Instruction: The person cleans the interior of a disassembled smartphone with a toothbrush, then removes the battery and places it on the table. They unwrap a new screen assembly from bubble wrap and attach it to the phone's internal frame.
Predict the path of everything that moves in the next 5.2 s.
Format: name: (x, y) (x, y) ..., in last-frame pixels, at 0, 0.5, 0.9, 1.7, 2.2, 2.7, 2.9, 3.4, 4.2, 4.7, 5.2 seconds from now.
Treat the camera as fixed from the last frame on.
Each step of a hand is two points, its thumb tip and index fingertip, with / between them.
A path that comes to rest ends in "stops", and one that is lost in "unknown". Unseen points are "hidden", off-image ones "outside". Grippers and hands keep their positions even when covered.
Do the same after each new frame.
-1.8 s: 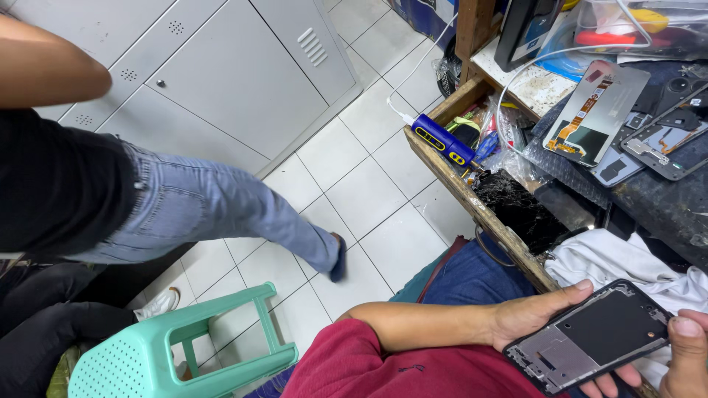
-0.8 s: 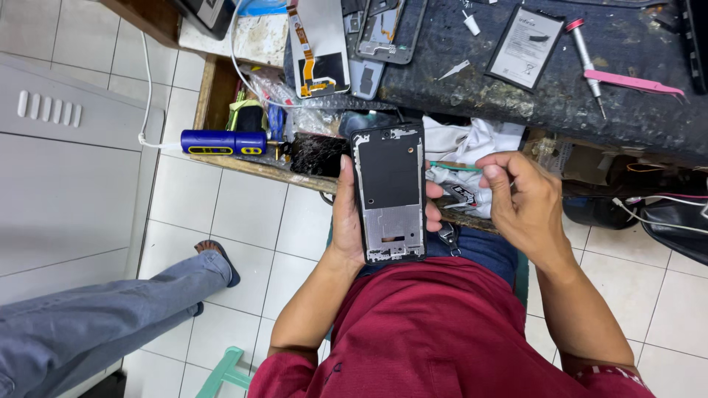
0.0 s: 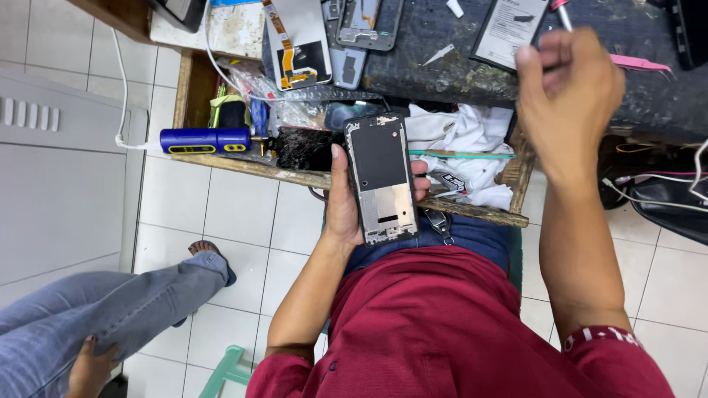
smartphone internal frame: (382, 179) (413, 184) (422, 231) (430, 160) (430, 160) (430, 160) (430, 160) (430, 160) (430, 160) (430, 160) (427, 175)
Infinix phone battery: (509, 29) (512, 29) (513, 97) (466, 132) (456, 153) (456, 198) (457, 191) (462, 217) (448, 172) (448, 180) (523, 77)
left hand: (332, 148)/(411, 149) (424, 167)/(433, 168) (438, 192)/(423, 166) (449, 149)/(448, 132) (445, 165)/(440, 159) (446, 201)/(443, 189) (446, 198)/(447, 186) (456, 224)/(453, 210) (435, 197)/(437, 189) (435, 199)/(435, 196) (399, 167)/(386, 135)
right hand: (515, 61)/(536, 50) (527, 17)/(538, 18) (481, 103)/(549, 36) (466, 144)/(465, 116) (462, 165)/(466, 136) (460, 204)/(468, 188) (461, 216)/(472, 172) (464, 223)/(471, 208) (468, 193)/(459, 188) (466, 189)/(464, 199) (535, 84)/(541, 64)

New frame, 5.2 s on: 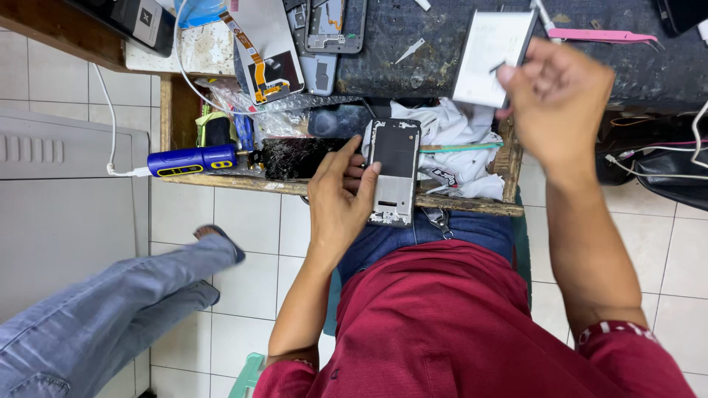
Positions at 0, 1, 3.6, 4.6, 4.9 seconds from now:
smartphone internal frame: (393, 172) (388, 172) (400, 149) stops
Infinix phone battery: (493, 59) (491, 29) stops
bubble wrap sleeve: hidden hidden outside (385, 139) (343, 136)
new screen assembly with red tab: hidden hidden hidden (385, 139) (343, 136)
left hand: (378, 165)/(361, 135) (372, 163)/(358, 135) (352, 150)/(345, 125) (430, 177)/(327, 110) (287, 142)/(256, 77)
right hand: (501, 65)/(505, 44) (481, 130)/(471, 114) outside (451, 127)/(417, 145) (438, 157)/(416, 141)

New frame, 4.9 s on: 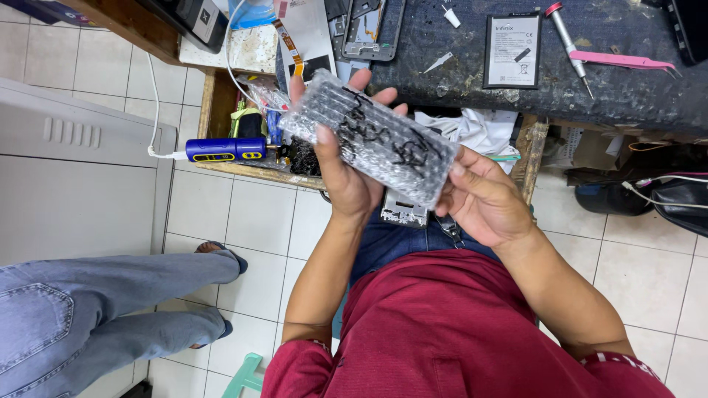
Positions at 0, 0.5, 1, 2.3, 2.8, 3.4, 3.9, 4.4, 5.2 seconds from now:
bubble wrap sleeve: (371, 137) (400, 164) (442, 157) (513, 157) (504, 168) (505, 167) (504, 170) (503, 170) (515, 177)
new screen assembly with red tab: (371, 137) (400, 164) (442, 157) (511, 158) hidden hidden hidden hidden hidden
left hand: (323, 134)/(298, 79) (353, 131)/(362, 100) (455, 176)/(433, 130) (509, 159)/(509, 143) (503, 178)/(510, 165) (492, 182)/(503, 169) (482, 177)/(508, 164) (471, 188)/(504, 169) (483, 189)/(503, 182)
right hand: (456, 165)/(436, 149) (446, 212)/(458, 169) (449, 223)/(473, 166) (526, 153)/(548, 148) (556, 172)/(520, 164) (566, 189)/(518, 172) (571, 185)/(503, 167) (567, 189)/(523, 166) (581, 188)/(524, 183)

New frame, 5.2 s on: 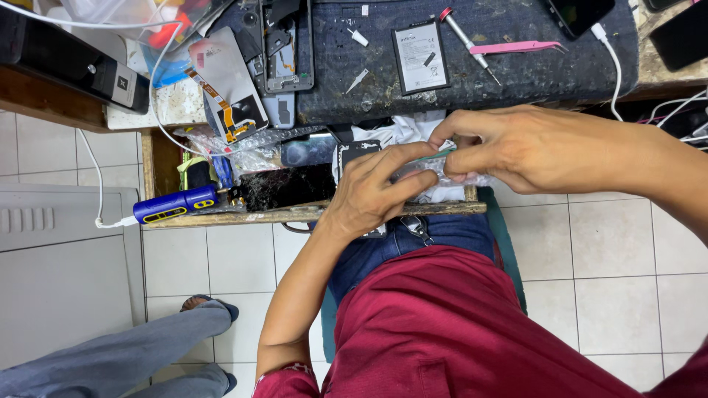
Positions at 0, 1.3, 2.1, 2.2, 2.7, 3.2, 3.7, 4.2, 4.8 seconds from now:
smartphone internal frame: (354, 158) (354, 158) (354, 158) (354, 158) (354, 158) (354, 158) (354, 158) (354, 158) (360, 188)
bubble wrap sleeve: (440, 171) (406, 168) (323, 185) (309, 178) (271, 176) stops
new screen assembly with red tab: hidden (405, 167) (410, 154) (436, 133) (428, 160) (387, 166) (415, 161) (478, 158) (423, 200)
left hand: (418, 188)/(432, 177) (407, 199)/(397, 130) (305, 223)/(294, 150) (291, 219)/(276, 154) (347, 210)/(322, 164) (356, 205)/(362, 191) (376, 206)/(386, 190) (371, 208)/(372, 201) (355, 188)/(349, 165)
right hand: (501, 167)/(453, 174) (448, 168)/(438, 154) (470, 141)/(465, 146) (498, 131)/(491, 136) (498, 144)/(485, 152) (461, 148)/(459, 144) (430, 206)/(416, 149) (474, 201)/(435, 157) (429, 225)/(420, 197)

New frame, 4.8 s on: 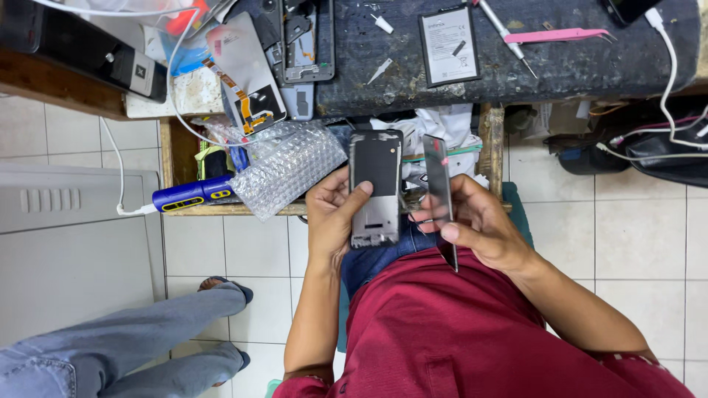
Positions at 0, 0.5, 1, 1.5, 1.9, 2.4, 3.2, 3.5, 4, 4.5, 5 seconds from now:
smartphone internal frame: (375, 188) (340, 180) (341, 188) (352, 184) (371, 195) (381, 192) (392, 186) (376, 167) (386, 179) stops
new screen assembly with red tab: (440, 199) (481, 183) (480, 182) (446, 170) (442, 154) (427, 153) (439, 148) (424, 194) (449, 142) (447, 136) (443, 137)
left hand: (370, 183)/(365, 158) (300, 170)/(363, 130) (363, 219)/(352, 129) (380, 225)/(355, 131) (399, 238)/(381, 149) (405, 220)/(382, 133) (417, 214)/(391, 127) (407, 196)/(383, 124) (412, 201)/(389, 124) (411, 215)/(387, 125) (406, 218)/(382, 129)
right hand: (446, 226)/(438, 196) (461, 228)/(488, 182) (458, 232)/(489, 187) (444, 227)/(459, 179) (439, 212)/(452, 164) (429, 214)/(439, 166) (432, 216)/(447, 126) (432, 239)/(432, 156) (435, 219)/(450, 125) (433, 207)/(456, 122) (430, 205)/(451, 121)

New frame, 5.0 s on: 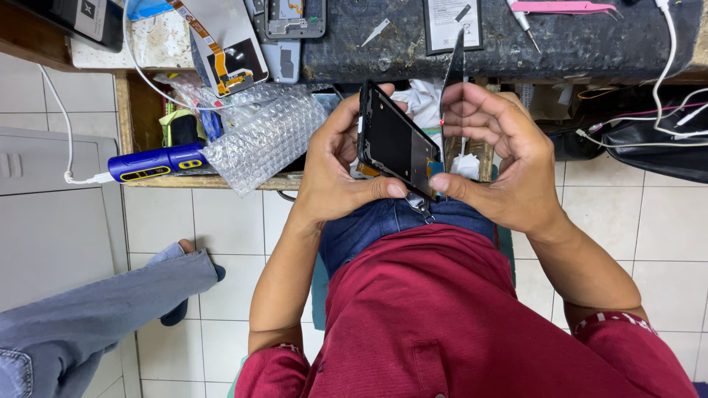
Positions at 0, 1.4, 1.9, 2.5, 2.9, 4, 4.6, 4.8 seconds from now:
smartphone internal frame: (398, 144) (417, 145) (463, 130) (450, 135) (442, 137) (377, 137) (385, 140) (383, 139)
new screen assembly with red tab: (452, 105) (438, 140) (488, 133) (467, 135) (455, 136) (382, 126) stops
left hand: (406, 193)/(383, 93) (436, 155)/(397, 92) (497, 144)/(424, 76) (472, 148)/(447, 84) (459, 144)/(438, 91) (362, 118)/(368, 78) (395, 141)/(366, 81) (396, 140)/(364, 78)
right hand: (432, 180)/(463, 86) (442, 182)/(422, 122) (485, 177)/(456, 101) (463, 190)/(454, 137) (453, 187)/(443, 125) (417, 175)/(419, 140) (419, 178)/(422, 146) (413, 188)/(419, 146)

